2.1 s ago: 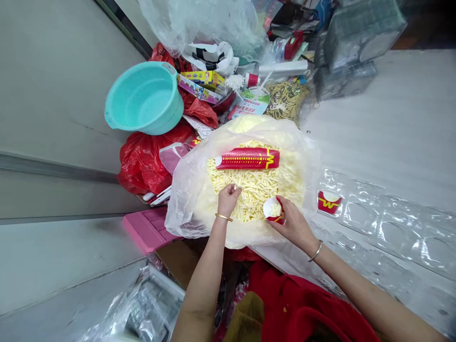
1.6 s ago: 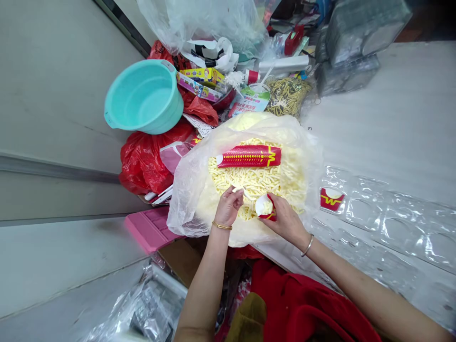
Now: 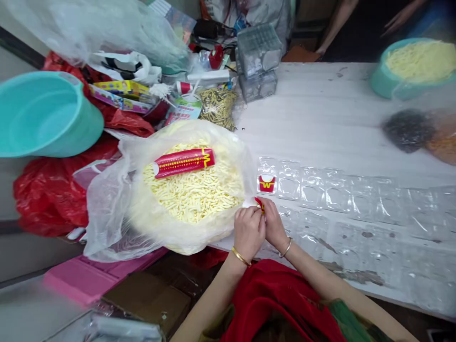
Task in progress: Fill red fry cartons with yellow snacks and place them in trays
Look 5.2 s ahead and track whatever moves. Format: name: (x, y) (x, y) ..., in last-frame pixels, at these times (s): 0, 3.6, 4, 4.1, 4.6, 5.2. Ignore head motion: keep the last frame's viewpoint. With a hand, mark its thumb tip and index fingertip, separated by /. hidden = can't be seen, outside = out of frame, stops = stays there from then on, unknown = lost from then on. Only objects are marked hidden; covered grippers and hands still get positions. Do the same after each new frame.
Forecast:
red fry carton: (259, 205) hidden (287, 191) stops
red fry carton: hidden hidden (162, 201) (186, 212) (224, 214) (205, 205)
right hand: (260, 213)/(256, 199) (162, 183)/(155, 166) (163, 212)/(152, 184) (186, 219)/(179, 195) (221, 225)/(224, 199) (202, 213)/(204, 191)

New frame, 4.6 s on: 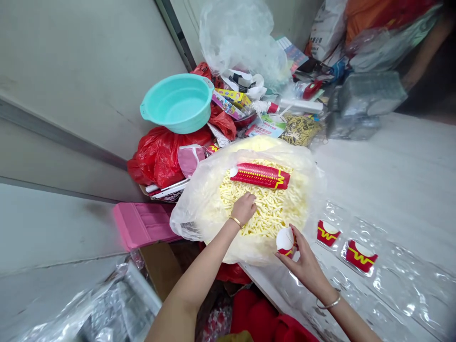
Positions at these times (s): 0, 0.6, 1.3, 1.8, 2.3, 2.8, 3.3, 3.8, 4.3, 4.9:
red fry carton: (286, 242) (269, 221) (268, 222) (274, 223) (266, 219) (272, 224) (275, 224) (264, 220) (271, 223) (293, 231)
left hand: (254, 204)/(257, 202) (249, 206)/(246, 206) (264, 220)/(265, 222) (254, 201)/(252, 198) (259, 208)/(252, 212) (273, 228)/(273, 236) (247, 199)/(248, 199) (259, 206)/(255, 209) (269, 224)/(268, 227) (297, 250)/(301, 235)
right hand: (280, 252)/(292, 226) (264, 228)/(273, 207) (264, 229)/(267, 210) (270, 231)/(279, 211) (262, 228)/(270, 206) (269, 233)/(270, 214) (272, 231)/(279, 211) (261, 229)/(269, 207) (267, 230)/(271, 210) (294, 243)/(296, 225)

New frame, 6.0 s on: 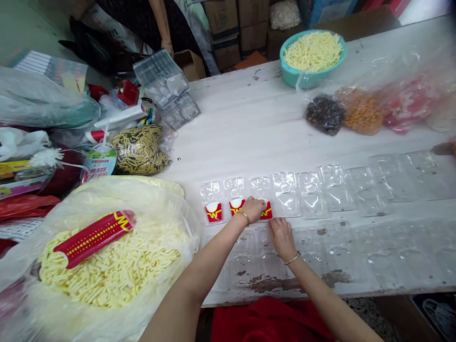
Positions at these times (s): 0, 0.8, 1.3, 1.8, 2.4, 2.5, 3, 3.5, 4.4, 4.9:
red fry carton: (264, 210) (260, 220) stops
red fry carton: hidden hidden hidden (29, 321) (126, 305) (125, 304) (108, 310) (112, 301) (123, 306) (135, 295)
stack of red fry cartons: (94, 237) (94, 237) (101, 254) (105, 250) stops
left hand: (263, 211)/(264, 214) (97, 264)/(93, 259) (47, 293)/(59, 291) (17, 328)/(35, 320) (105, 310)/(101, 315) (87, 316)/(82, 323) (84, 317)/(88, 316) (88, 315)/(100, 309) (107, 313)/(112, 311) (116, 298)/(126, 291)
right hand: (271, 225)/(268, 225) (238, 256)/(238, 245) (72, 318)/(49, 290) (45, 326)/(28, 302) (126, 321)/(123, 284) (124, 320)/(122, 283) (110, 324)/(106, 294) (115, 314)/(107, 289) (131, 311)/(119, 291) (141, 304)/(134, 280)

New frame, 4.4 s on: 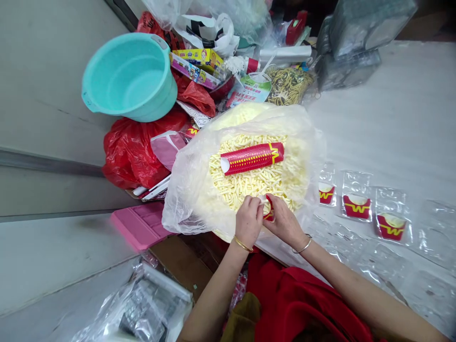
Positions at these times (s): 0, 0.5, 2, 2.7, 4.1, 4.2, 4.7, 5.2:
red fry carton: (268, 209) (277, 208) (274, 206) (266, 203) (272, 205) (270, 205) (320, 222) (440, 246)
left hand: (261, 206)/(262, 207) (267, 200)/(268, 200) (254, 196)/(263, 187) (267, 203)/(262, 201) (248, 192)/(247, 193) (265, 204)/(262, 196) (336, 235)/(338, 226) outside
right hand: (263, 216)/(265, 196) (275, 217)/(280, 197) (273, 216)/(277, 195) (263, 212)/(267, 191) (270, 214)/(276, 193) (269, 215)/(274, 193) (325, 231)/(330, 212) outside

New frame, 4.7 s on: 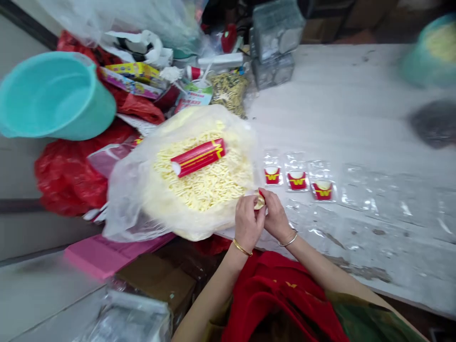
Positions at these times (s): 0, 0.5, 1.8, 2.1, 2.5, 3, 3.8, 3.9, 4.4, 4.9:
red fry carton: (259, 201) (352, 197) (357, 195) stops
red fry carton: hidden hidden hidden hidden hidden (161, 179) (233, 199) (225, 196) (207, 196) (210, 198)
left hand: (263, 207)/(264, 200) (363, 209)/(364, 211) (360, 188)/(365, 181) (258, 166)/(251, 158) (180, 173)/(182, 175) (162, 184)/(165, 184) (200, 192)/(201, 191) (191, 189)/(192, 191) (203, 192)/(204, 191) (194, 190)/(195, 194)
right hand: (259, 207)/(258, 190) (358, 206)/(364, 191) (357, 204)/(362, 204) (334, 204)/(335, 204) (210, 197)/(210, 179) (171, 187)/(162, 164) (226, 211)/(235, 186) (221, 207)/(228, 183) (207, 203)/(203, 184) (209, 208)/(210, 188)

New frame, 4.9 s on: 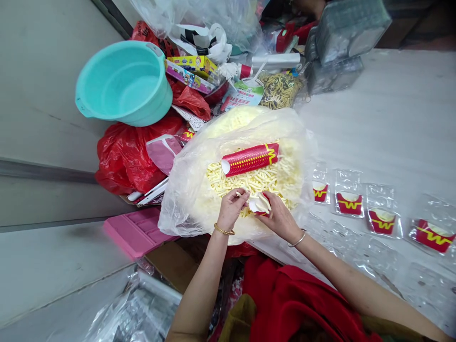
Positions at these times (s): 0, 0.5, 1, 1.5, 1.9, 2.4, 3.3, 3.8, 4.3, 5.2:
red fry carton: (260, 204) (270, 210) (275, 215) (274, 217) (277, 210) (273, 207) (282, 214) (283, 206) (277, 209) (435, 240)
left hand: (250, 194)/(247, 198) (255, 199)/(250, 202) (269, 208)/(263, 212) (269, 214)/(272, 214) (267, 206)/(269, 209) (245, 194)/(241, 198) (273, 205)/(277, 207) (255, 192)/(253, 193) (274, 214)/(276, 216) (454, 265)/(447, 261)
right hand: (257, 214)/(262, 194) (270, 218)/(271, 197) (275, 226)/(277, 202) (270, 224)/(270, 202) (273, 220)/(276, 198) (270, 218)/(275, 195) (278, 223)/(281, 202) (279, 216)/(286, 194) (272, 218)/(274, 196) (444, 257)/outside

